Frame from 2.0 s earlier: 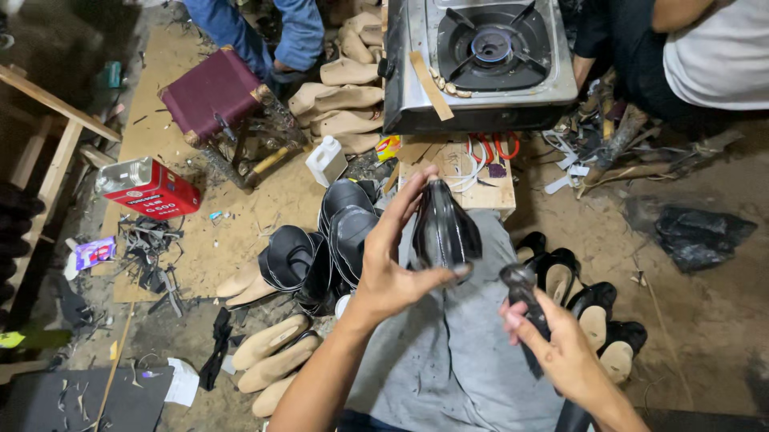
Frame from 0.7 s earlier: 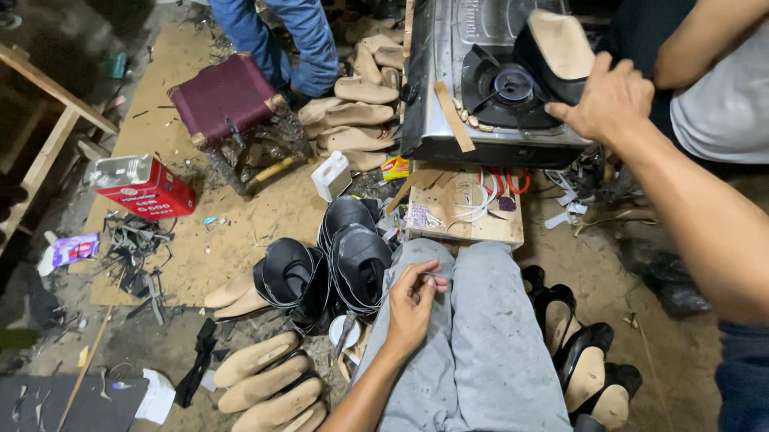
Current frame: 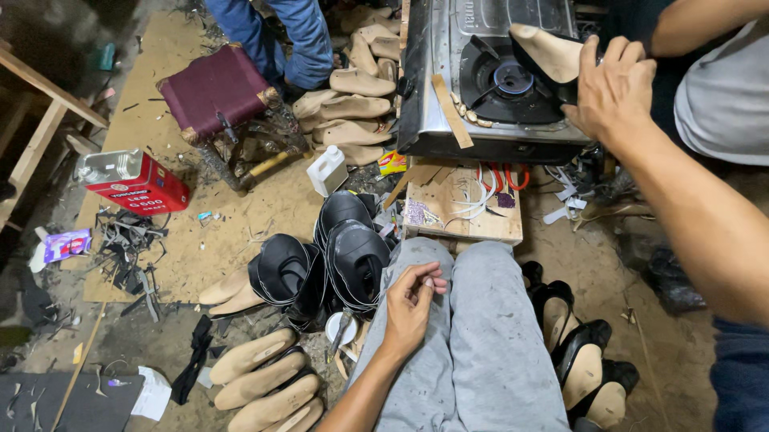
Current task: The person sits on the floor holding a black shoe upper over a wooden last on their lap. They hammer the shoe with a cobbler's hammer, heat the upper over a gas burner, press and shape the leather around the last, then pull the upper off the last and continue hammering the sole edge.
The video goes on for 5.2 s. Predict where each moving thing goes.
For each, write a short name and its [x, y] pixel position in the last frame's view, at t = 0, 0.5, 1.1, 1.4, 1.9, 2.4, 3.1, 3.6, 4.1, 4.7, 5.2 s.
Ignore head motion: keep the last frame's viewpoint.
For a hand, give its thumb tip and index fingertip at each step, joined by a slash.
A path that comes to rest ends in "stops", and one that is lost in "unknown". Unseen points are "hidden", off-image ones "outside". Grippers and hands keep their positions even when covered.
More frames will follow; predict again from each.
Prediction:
black shoe on wooden last: [553, 60] [519, 163] [496, 352] [499, 332] [516, 344] [542, 318] [528, 363] [509, 355] [516, 331] [526, 341] [539, 350]
metal lasting pincers: hidden hidden outside outside outside outside [615, 400] [564, 332] [557, 302] [564, 309] [547, 325]
left hand: [431, 279]/[438, 265] [411, 256]/[418, 242] [451, 311]/[453, 314] [448, 290]/[450, 294] [534, 335]/[511, 261] [562, 334]/[573, 278] [546, 323]/[568, 299] [530, 306]/[543, 278] [547, 287]/[554, 260] [565, 295]/[572, 275] [540, 317]/[549, 282]
right hand: [563, 112]/[601, 46] [540, 229]/[542, 208] [524, 417]/[540, 342] [526, 401]/[543, 325] outside/[490, 376] outside [602, 404]/[607, 400] [583, 362]/[581, 346] [565, 325]/[579, 318] [587, 339]/[593, 327] [576, 357]/[587, 350]

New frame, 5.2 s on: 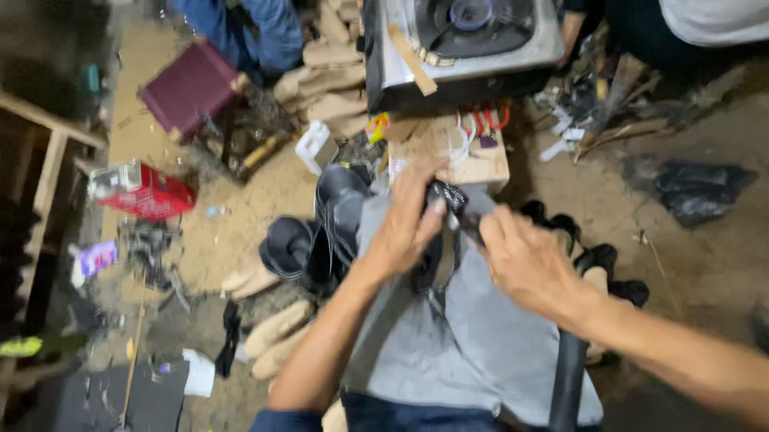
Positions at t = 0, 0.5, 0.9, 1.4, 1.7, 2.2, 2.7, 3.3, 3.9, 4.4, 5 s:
black shoe on wooden last: [437, 240] [412, 268] [407, 271] [397, 279] [395, 286] [391, 286] [401, 281] [420, 224] [420, 236] [395, 229] [413, 233]
metal lasting pincers: [471, 224] [437, 246] [429, 245] [421, 260] [432, 266] [419, 279] [405, 296] [408, 376] stops
cobbler's hammer with black handle: [568, 386] [568, 386] [568, 386] [568, 386] [568, 386] [568, 386] [568, 386] [549, 395] [540, 256] [480, 258] [479, 257]
left hand: [435, 209]/[436, 171] [400, 228]/[398, 206] [388, 238]/[387, 214] [381, 248]/[382, 230] [376, 261]/[376, 239] [376, 270]/[385, 248] [371, 278]/[378, 263] [384, 246]/[363, 193] [387, 253]/[360, 216] [380, 248]/[350, 215] [384, 250]/[354, 218]
right hand: [487, 244]/[496, 235] [445, 261]/[450, 254] [429, 266]/[443, 253] [416, 282]/[430, 271] [420, 293]/[435, 294] [406, 309]/[418, 308] [394, 331]/[394, 307] [543, 375]/[518, 342] [445, 314]/[446, 279] [381, 262]/[387, 248] [401, 269]/[408, 258]

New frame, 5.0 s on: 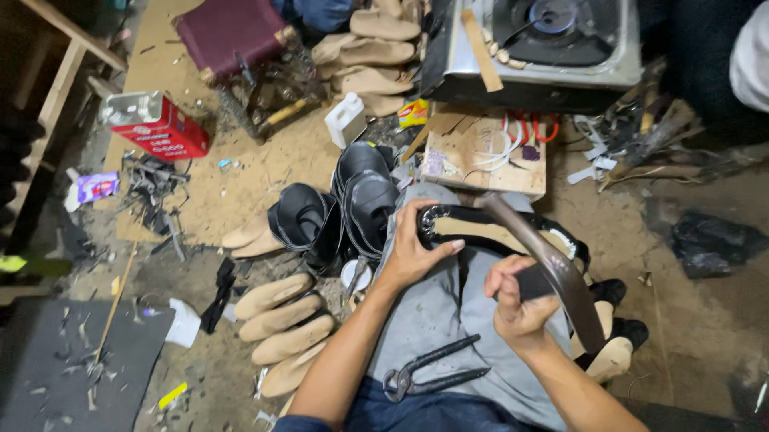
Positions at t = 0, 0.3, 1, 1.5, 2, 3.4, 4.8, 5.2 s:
black shoe on wooden last: [493, 234] [498, 233] [500, 235] [497, 234] [495, 236] [490, 267] [490, 261] [489, 260]
cobbler's hammer with black handle: [543, 271] [532, 275] [481, 251] [513, 276] [551, 279] [594, 271] [655, 272] [684, 304]
left hand: [457, 245]/[430, 205] [459, 245]/[432, 205] [454, 246]/[429, 204] [457, 249]/[432, 207] [460, 250]/[434, 207] [531, 268]/[518, 211] [526, 258]/[509, 209] [529, 258]/[512, 209]
right hand: [494, 270]/[498, 260] [488, 275]/[492, 269] [470, 266]/[475, 254] [478, 273]/[484, 260] [507, 275]/[508, 279] [563, 283]/[579, 280] [596, 269]/[596, 261] [625, 297]/[619, 287]

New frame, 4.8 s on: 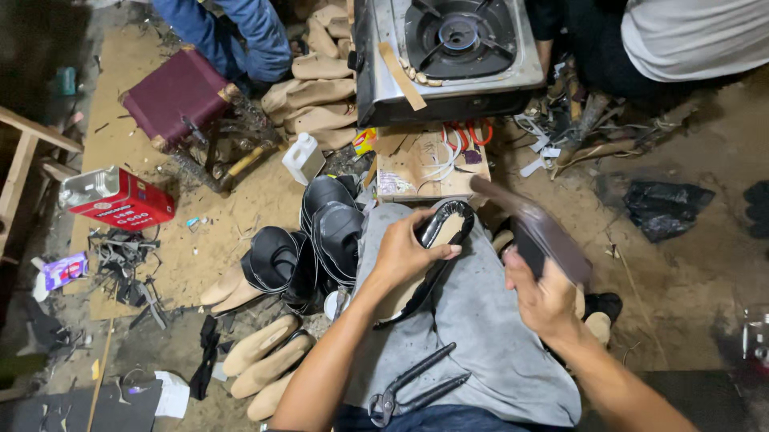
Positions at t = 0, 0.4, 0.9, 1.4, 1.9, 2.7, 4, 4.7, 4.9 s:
black shoe on wooden last: [428, 262] [426, 261] [436, 259] [432, 264] [459, 238] [448, 235] [399, 234] [396, 243] [394, 241]
cobbler's hammer with black handle: [536, 240] [552, 261] [502, 248] [479, 284] [571, 256] [532, 245] [575, 322] [504, 256] [499, 247]
left hand: [456, 252]/[436, 212] [458, 252]/[438, 211] [463, 262]/[440, 219] [454, 255]/[442, 214] [456, 265]/[476, 207] [453, 262]/[470, 205] [428, 259]/[392, 201] [427, 278]/[376, 211] [422, 277]/[369, 210]
right hand: [508, 248]/[510, 242] [527, 268]/[527, 260] [490, 267]/[501, 251] [476, 300]/[488, 282] [553, 284]/[551, 284] [512, 269]/[518, 261] [550, 330]/[542, 298] [502, 277]/[498, 269] [508, 266]/[498, 272]

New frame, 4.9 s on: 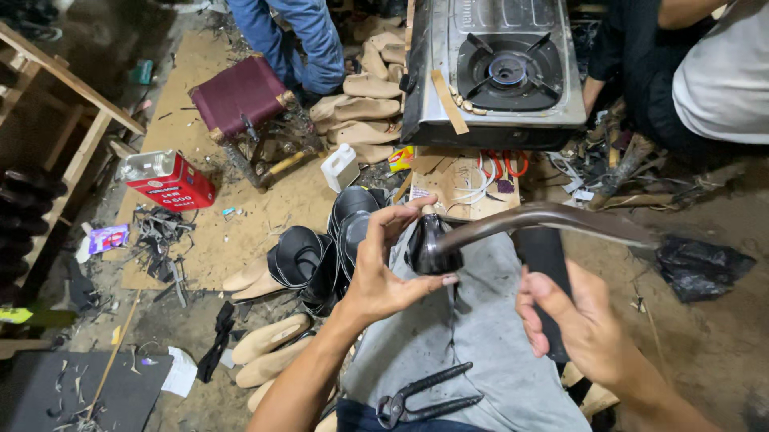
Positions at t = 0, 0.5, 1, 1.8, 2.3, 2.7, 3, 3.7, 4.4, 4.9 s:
black shoe on wooden last: [433, 244] [396, 241] [389, 250] [393, 234] [458, 233] [453, 274] [452, 286] [461, 264] [454, 211] [439, 206]
metal lasting pincers: [423, 397] [423, 397] [423, 397] [423, 397] [423, 397] [423, 397] [423, 397] [423, 397] [422, 394] [424, 359]
cobbler's hammer with black handle: [541, 246] [461, 277] [475, 259] [566, 369] stops
left hand: [453, 282]/[415, 212] [349, 225]/[367, 215] [339, 226]/[356, 225] [313, 201]/[360, 203] [467, 272]/[445, 205] [461, 305]/[439, 235] [463, 348]/[426, 254] [407, 244]/[437, 224] [469, 205]/[454, 175] [411, 183]/[413, 205]
right hand: [537, 284]/[526, 290] [455, 309]/[447, 305] [466, 292]/[453, 300] [485, 301]/[491, 286] [470, 265]/[482, 219] [459, 302]/[471, 255] [459, 314]/[470, 275] [485, 329]/[501, 287] [430, 401]/[433, 376] [427, 360]/[435, 344]

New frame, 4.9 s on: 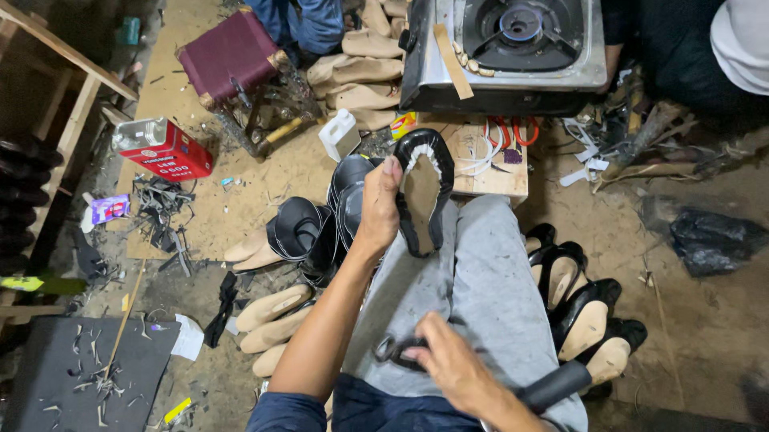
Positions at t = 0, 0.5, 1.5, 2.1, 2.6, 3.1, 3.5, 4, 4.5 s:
black shoe on wooden last: [422, 190] [430, 197] [389, 175] [395, 181] [435, 246] [434, 262] [460, 261] [481, 266] [487, 270]
metal lasting pincers: [402, 353] [445, 296] [474, 131] [485, 152] stops
left hand: [389, 165]/[395, 188] [438, 188]/[438, 166] [385, 156]/[385, 151] [390, 179]/[387, 153] [376, 194]/[404, 164] [380, 172]/[455, 183] [400, 171]/[482, 171] [438, 172]/[520, 183] [477, 208]/[493, 197]
right hand: [408, 352]/[418, 335] [442, 289]/[428, 284] [464, 144]/[472, 123] [452, 159]/[449, 145] [466, 311]/[424, 277] [435, 329]/[473, 283] [444, 331]/[493, 292] [453, 336]/[507, 305] [534, 302]/[477, 278]

